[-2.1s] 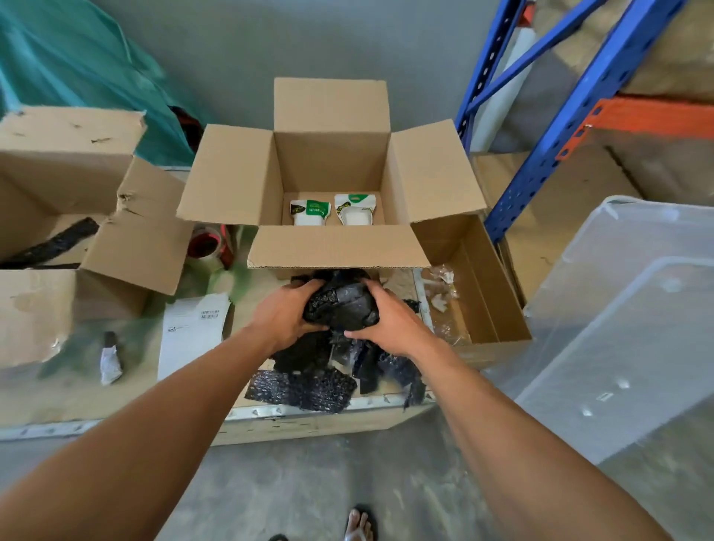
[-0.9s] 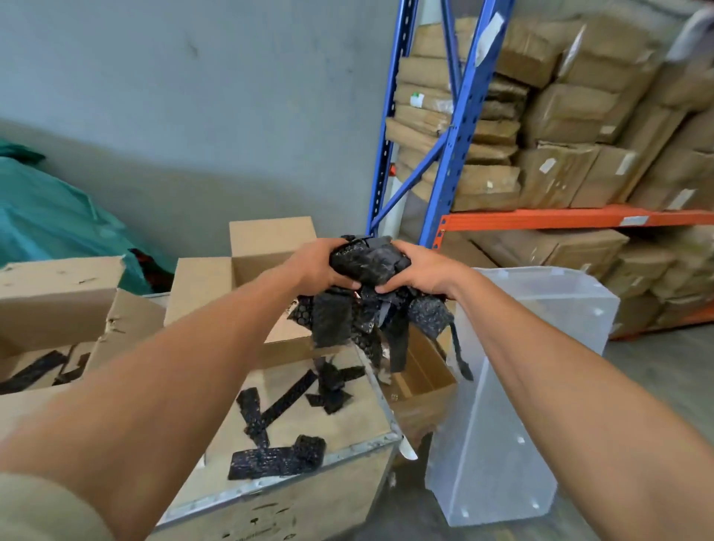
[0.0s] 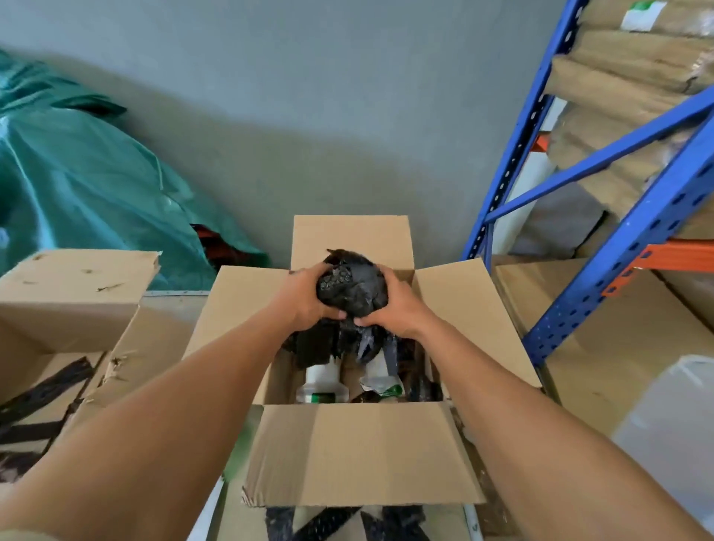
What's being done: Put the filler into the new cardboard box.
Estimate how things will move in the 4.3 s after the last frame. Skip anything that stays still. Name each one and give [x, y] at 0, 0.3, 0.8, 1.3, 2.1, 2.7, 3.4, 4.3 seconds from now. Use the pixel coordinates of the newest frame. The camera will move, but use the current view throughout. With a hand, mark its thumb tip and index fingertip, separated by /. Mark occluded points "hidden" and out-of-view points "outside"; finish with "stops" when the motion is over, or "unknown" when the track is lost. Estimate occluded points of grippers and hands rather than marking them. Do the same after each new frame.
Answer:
large bunch of black bubble wrap filler: [351, 301] [356, 355] [351, 361] [352, 366] [356, 364] [352, 375] stops
small bunch of black bubble wrap strips: [340, 522] [340, 522] [340, 522] [340, 522] [340, 522] [340, 522] [339, 507] [351, 539]
left hand: [346, 323]/[330, 272] [344, 331]/[330, 283] [351, 361]/[336, 314] [339, 369]/[350, 307] [344, 344]/[338, 315] outside outside/[310, 498] outside/[319, 538]
right hand: [347, 327]/[373, 266] [366, 337]/[375, 286] [355, 369]/[365, 323] [365, 376]/[357, 319] [371, 353]/[381, 323] outside [362, 519]/[354, 474] outside

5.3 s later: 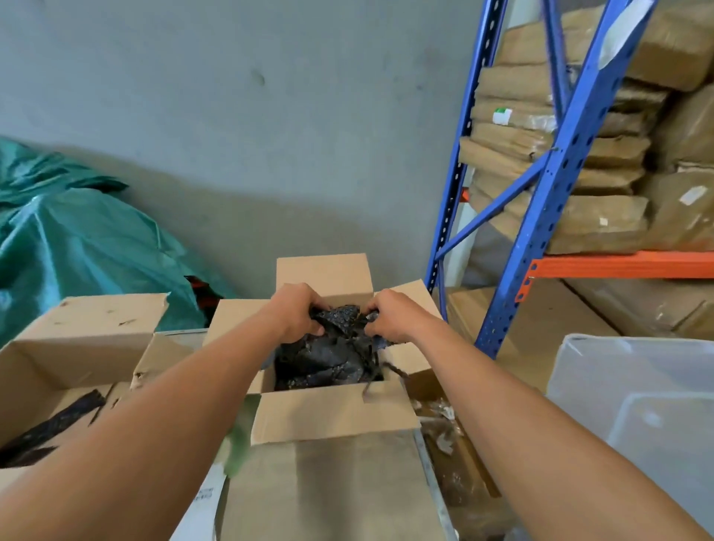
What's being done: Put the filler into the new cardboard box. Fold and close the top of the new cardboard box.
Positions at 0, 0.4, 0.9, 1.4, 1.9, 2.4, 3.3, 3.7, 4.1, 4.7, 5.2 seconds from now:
small bunch of black bubble wrap strips: [344, 329] [334, 337] [334, 367] [334, 364] [326, 348] [326, 348] [326, 348] hidden hidden hidden hidden
left hand: [323, 330]/[325, 306] [323, 335]/[323, 322] [326, 365]/[322, 341] [327, 374]/[324, 345] [306, 326]/[301, 312] [250, 376]/[217, 335] [291, 320]/[292, 317] [295, 362]/[271, 342] [292, 361]/[267, 338] stops
right hand: [366, 330]/[361, 311] [345, 334]/[348, 323] [346, 373]/[340, 349] [348, 374]/[336, 345] [355, 326]/[354, 309] [431, 352]/[438, 323] [362, 328]/[361, 318] [358, 341]/[366, 322] [353, 311]/[376, 280] [367, 274]/[362, 272] [352, 308]/[372, 276]

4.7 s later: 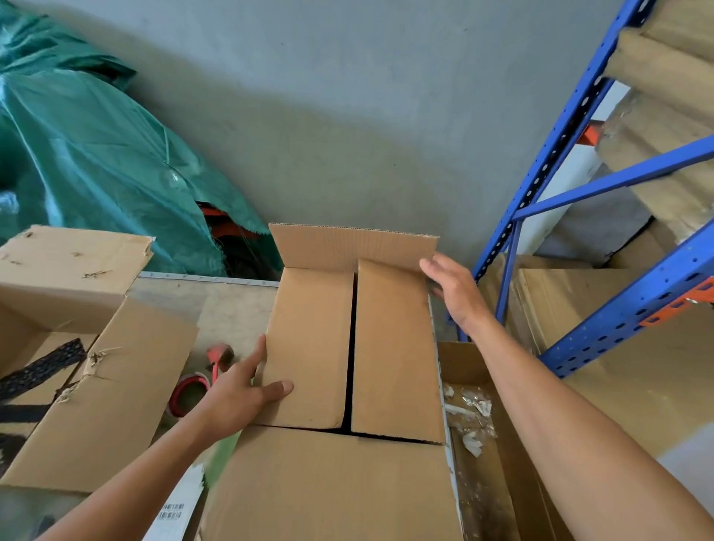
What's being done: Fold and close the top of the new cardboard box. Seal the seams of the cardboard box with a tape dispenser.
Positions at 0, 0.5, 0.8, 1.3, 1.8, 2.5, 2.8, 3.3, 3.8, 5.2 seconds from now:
new cardboard box: [351, 357] [350, 358] [349, 369] [348, 392] [354, 362] [352, 364] [348, 363] [350, 361] [356, 361] [333, 371]
red tape dispenser with clear tape: [201, 385] [201, 385] [201, 385] [201, 385] [201, 385] [201, 385] [201, 385] [201, 385] [201, 385] [178, 390]
worn cardboard box with torn flaps: [67, 357] [67, 357] [67, 357] [67, 357] [67, 357] [67, 357] [67, 357] [67, 357] [12, 385] [5, 384]
left hand: [293, 379]/[264, 329] [294, 379]/[263, 330] [295, 378]/[265, 329] [229, 439]/[262, 384] [275, 385]/[258, 355] [296, 366]/[285, 323] [295, 367]/[283, 322] [288, 353]/[283, 317] [86, 413]/[83, 353] [91, 408]/[85, 353]
right hand: [421, 261]/[414, 252] [390, 304]/[428, 258] [402, 331]/[416, 285] [417, 343]/[413, 310] [432, 307]/[413, 312] [388, 354]/[401, 314] [383, 349]/[395, 315] [316, 349]/[334, 310] [255, 345]/[278, 312] [194, 370]/[199, 387]

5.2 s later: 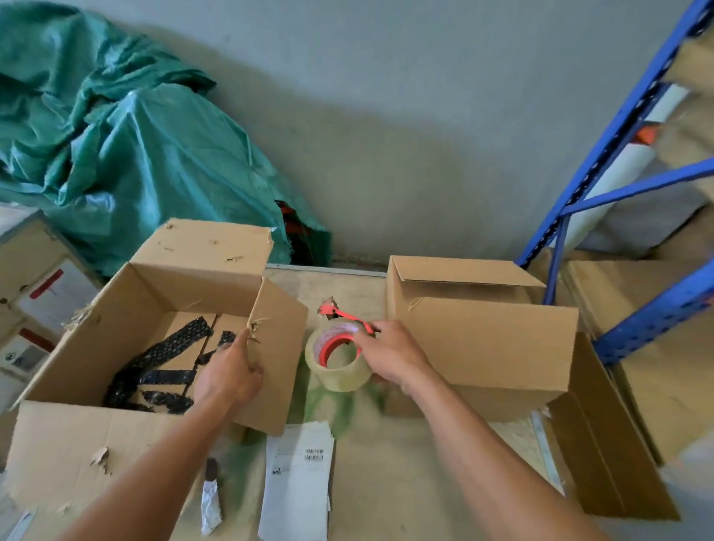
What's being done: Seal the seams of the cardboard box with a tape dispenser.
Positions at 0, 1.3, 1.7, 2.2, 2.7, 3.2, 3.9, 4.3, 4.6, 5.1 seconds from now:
new cardboard box: [474, 329] [474, 338] [462, 335] stops
red tape dispenser with clear tape: [339, 348] [501, 298] [499, 302] [489, 310] [449, 291] [442, 295] [445, 293] [443, 292] [443, 290] [437, 288]
worn cardboard box with torn flaps: [167, 351] [209, 339] stops
left hand: [256, 366]/[245, 323] [435, 327]/[413, 296] [420, 317]/[406, 294] [404, 315]/[393, 294] [401, 318]/[388, 298] [388, 317]/[388, 300] [398, 288]/[412, 288] [396, 292]/[405, 288] [396, 299]/[406, 292] [382, 288]/[385, 285]
right hand: [355, 331]/[357, 345] [503, 294]/[491, 270] [494, 292]/[490, 282] [487, 321]/[484, 288] [458, 301]/[435, 277] [451, 300]/[422, 274] [451, 301]/[429, 273] [452, 298]/[427, 273] [452, 297]/[428, 270] [441, 295]/[420, 269]

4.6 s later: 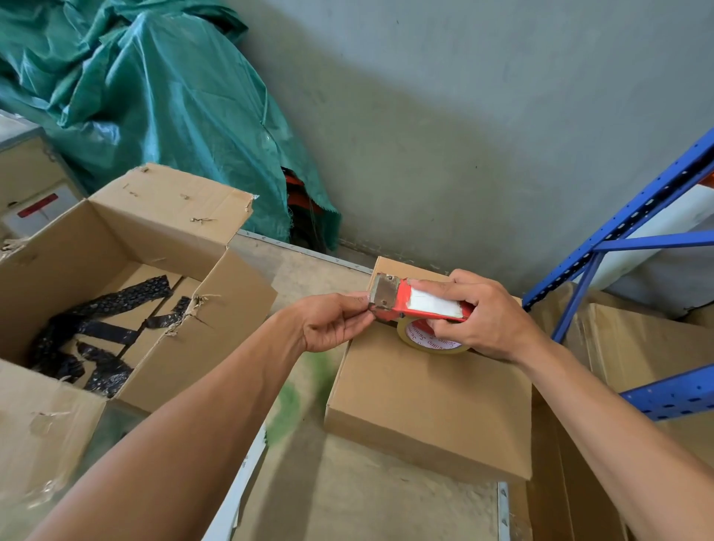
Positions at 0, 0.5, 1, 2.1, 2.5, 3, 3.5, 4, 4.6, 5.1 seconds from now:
red tape dispenser with clear tape: [422, 311] [415, 308] [429, 318] [440, 328] [438, 327] [434, 327] [439, 325] [440, 324] [448, 327] [493, 343]
left hand: [368, 307]/[383, 301] [356, 290]/[360, 287] [357, 296]/[359, 295] [339, 317]/[348, 314] [341, 318]/[350, 315] [355, 317]/[340, 318] [368, 324]/[368, 304] [388, 342]/[368, 302] stops
right hand: [433, 320]/[411, 283] [420, 316]/[401, 279] [431, 325]/[412, 289] [444, 331]/[417, 302] [442, 327]/[415, 301] [435, 327]/[406, 304] [443, 330]/[411, 303] [454, 323]/[413, 301] [457, 330]/[422, 307] [500, 343]/[465, 325]

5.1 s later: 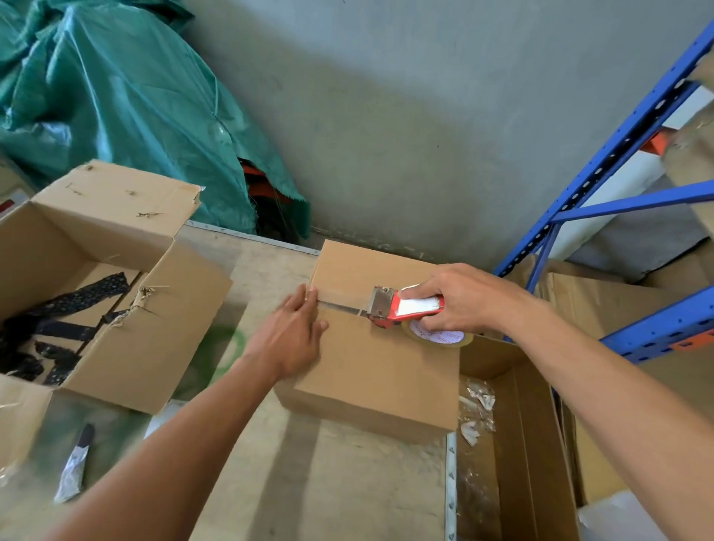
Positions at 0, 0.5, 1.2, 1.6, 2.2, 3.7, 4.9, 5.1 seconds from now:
new cardboard box: [376, 338] [382, 341] [382, 338] [388, 340] [381, 341] [386, 340] [396, 336] [394, 338]
red tape dispenser with clear tape: [416, 313] [409, 315] [442, 318] [483, 328] [469, 335] [510, 352] [538, 359] [532, 356]
left hand: [323, 317]/[310, 285] [353, 331]/[347, 294] [365, 334]/[349, 294] [367, 334]/[350, 294] [403, 351]/[395, 314] [440, 356]/[430, 314] [466, 366]/[461, 326] [460, 360]/[454, 324]
right hand: [422, 313]/[392, 299] [413, 314]/[384, 297] [450, 315]/[419, 307] [478, 327]/[453, 299] [476, 334]/[446, 311] [501, 350]/[470, 318] [528, 357]/[492, 331] [525, 355]/[489, 329]

